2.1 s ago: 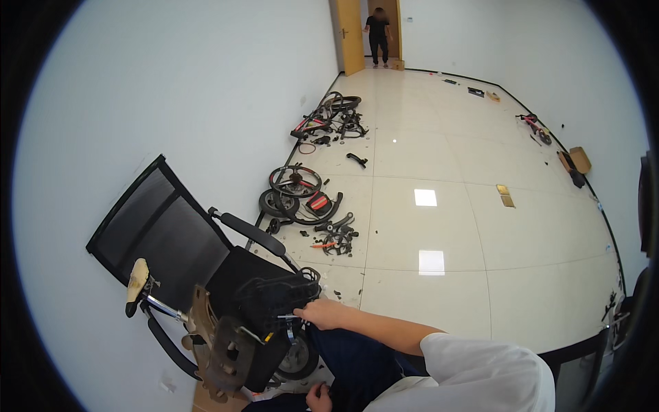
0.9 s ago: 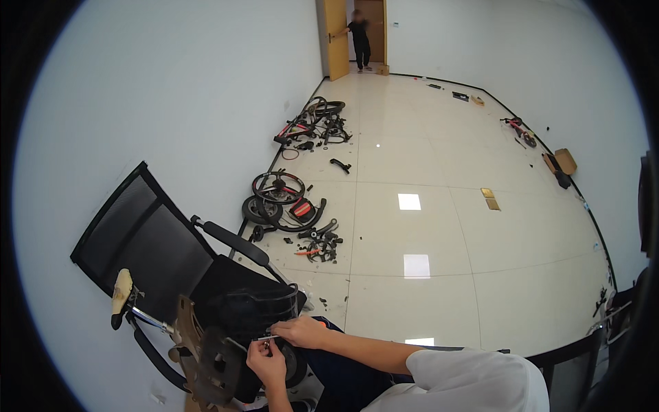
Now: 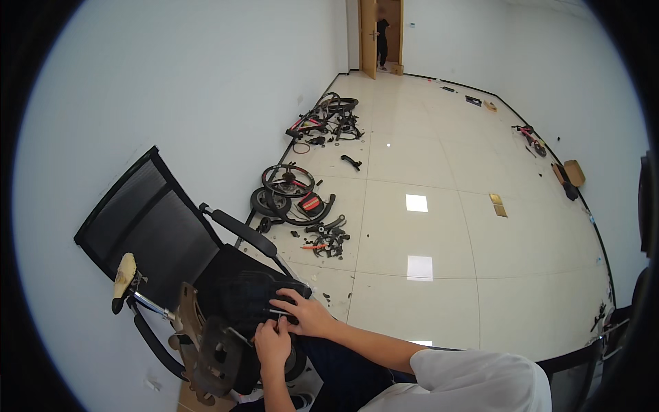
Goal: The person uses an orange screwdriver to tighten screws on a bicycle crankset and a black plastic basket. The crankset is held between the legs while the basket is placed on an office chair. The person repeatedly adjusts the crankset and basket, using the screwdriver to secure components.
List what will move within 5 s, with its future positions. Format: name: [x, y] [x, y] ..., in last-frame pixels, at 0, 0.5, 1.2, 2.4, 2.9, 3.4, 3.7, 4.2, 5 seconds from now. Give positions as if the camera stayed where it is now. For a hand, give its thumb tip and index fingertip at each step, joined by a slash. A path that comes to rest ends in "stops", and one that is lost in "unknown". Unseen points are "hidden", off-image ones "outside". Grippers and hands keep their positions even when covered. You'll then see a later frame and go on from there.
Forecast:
orange-handled screwdriver: [292, 316] [299, 304] [301, 299] [290, 289] [305, 287] [302, 286] [307, 283] [301, 284] [292, 268]
left hand: [281, 320]/[279, 329] [288, 316]/[286, 329] [287, 314]/[287, 328] [279, 311]/[280, 318] [283, 312]/[284, 315] [285, 303]/[285, 316] [287, 302]/[287, 314] [282, 298]/[284, 314] [284, 289]/[289, 303]
right hand: [285, 322]/[275, 303] [291, 313]/[284, 296] [293, 312]/[290, 296] [286, 304]/[286, 292] [289, 299]/[288, 288] [287, 299]/[285, 290] [290, 298]/[289, 289] [287, 297]/[285, 290] [274, 285]/[295, 276]

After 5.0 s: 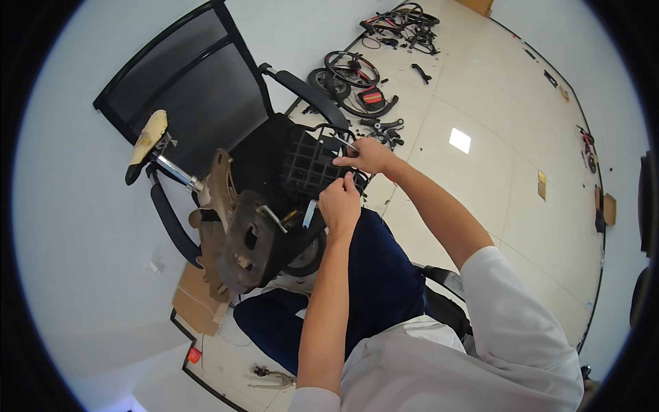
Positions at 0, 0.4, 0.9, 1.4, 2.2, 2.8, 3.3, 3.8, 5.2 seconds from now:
orange-handled screwdriver: [360, 152] [363, 154] [354, 157] [342, 178] [343, 205] [358, 198] [357, 198] [360, 197] [403, 195]
small metal clamp bolt: hidden [353, 176] [347, 179] [323, 196] [332, 199] [340, 202] [342, 199] [343, 201] [383, 174]
left hand: [349, 173]/[347, 190] [349, 176]/[348, 191] [349, 182]/[346, 192] [321, 197]/[319, 201] [332, 211]/[324, 202] [337, 217]/[322, 206] [342, 213]/[330, 203] [342, 202]/[330, 205] [304, 216]/[289, 212]
right hand: [335, 165]/[359, 162] [334, 166]/[360, 162] [329, 169]/[346, 162] [328, 183]/[336, 174] [332, 213]/[334, 201] [338, 208]/[343, 189] [343, 202]/[345, 194] [349, 197]/[351, 193] [385, 166]/[392, 178]

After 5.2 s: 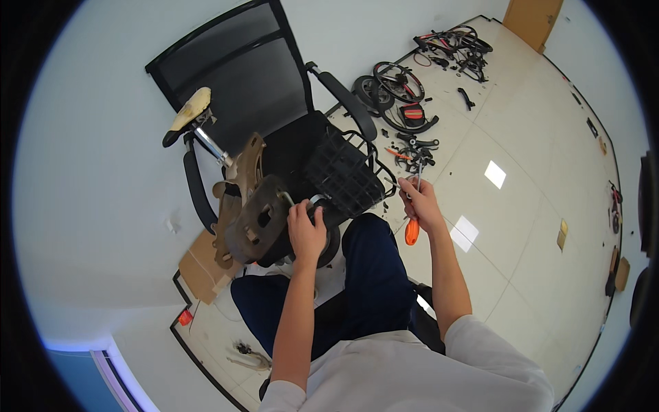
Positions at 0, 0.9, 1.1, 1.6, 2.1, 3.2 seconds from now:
black plastic basket: [347, 174] hidden hidden [304, 171] [324, 155] [308, 157]
orange-handled screwdriver: [415, 209] [429, 228] [433, 229] [442, 233] [451, 236] [395, 226]
small metal clamp bolt: [399, 185] [436, 199] [436, 201] [437, 208] [438, 214] [367, 210]
right hand: [403, 178]/[408, 191] [428, 202]/[426, 208] [414, 201]/[410, 207] [425, 207]/[426, 208] [438, 218]/[436, 222] [371, 211]/[374, 214]

